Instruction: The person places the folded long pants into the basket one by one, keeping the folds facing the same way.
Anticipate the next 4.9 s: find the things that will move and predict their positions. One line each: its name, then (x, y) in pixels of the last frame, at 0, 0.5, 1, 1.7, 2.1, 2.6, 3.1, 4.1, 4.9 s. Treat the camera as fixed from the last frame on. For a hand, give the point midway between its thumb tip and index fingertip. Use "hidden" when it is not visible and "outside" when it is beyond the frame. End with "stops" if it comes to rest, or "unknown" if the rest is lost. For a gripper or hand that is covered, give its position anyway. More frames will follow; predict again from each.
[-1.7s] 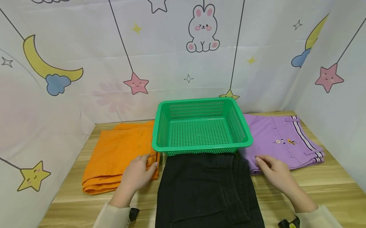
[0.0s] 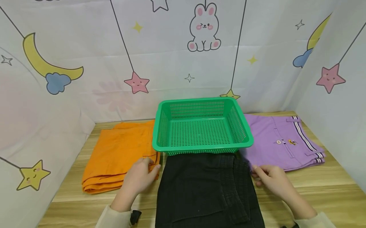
left hand: (155, 163) (157, 167) (159, 169) (166, 173) (166, 171) (168, 175) (171, 176) (172, 177) (171, 179)
right hand: (248, 169) (246, 171) (245, 172) (248, 175) (249, 176) (243, 178) (243, 180) (235, 182) (236, 180)

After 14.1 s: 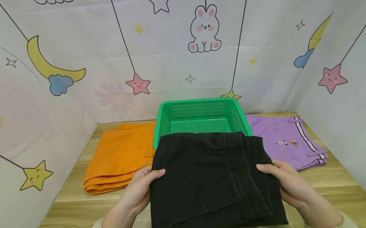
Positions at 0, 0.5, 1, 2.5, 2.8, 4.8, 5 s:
folded black pants: (213, 178) (212, 175) (211, 174) (210, 169) (210, 168) (208, 163) (208, 162)
left hand: (165, 168) (165, 166) (164, 164) (164, 158) (163, 158) (165, 156) (164, 155)

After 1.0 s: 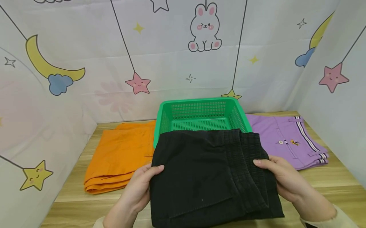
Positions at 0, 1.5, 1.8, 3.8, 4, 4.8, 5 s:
folded black pants: (212, 174) (211, 169) (210, 168) (209, 163) (209, 162) stops
left hand: (165, 164) (164, 158) (164, 158) (165, 155) (164, 154) (165, 153) (165, 151)
right hand: (249, 160) (245, 154) (244, 153) unknown

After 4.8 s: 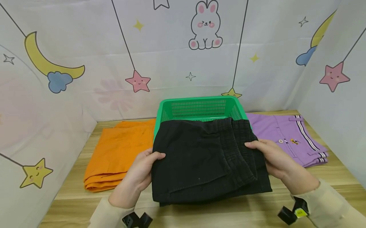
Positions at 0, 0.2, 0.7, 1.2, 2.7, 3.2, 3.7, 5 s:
folded black pants: (208, 159) (208, 158) (208, 157) (208, 156) (208, 151) (208, 149) (208, 148) (207, 145)
left hand: (165, 151) (165, 150) (166, 149) (167, 148) (166, 143) (166, 141) (166, 139) (166, 134)

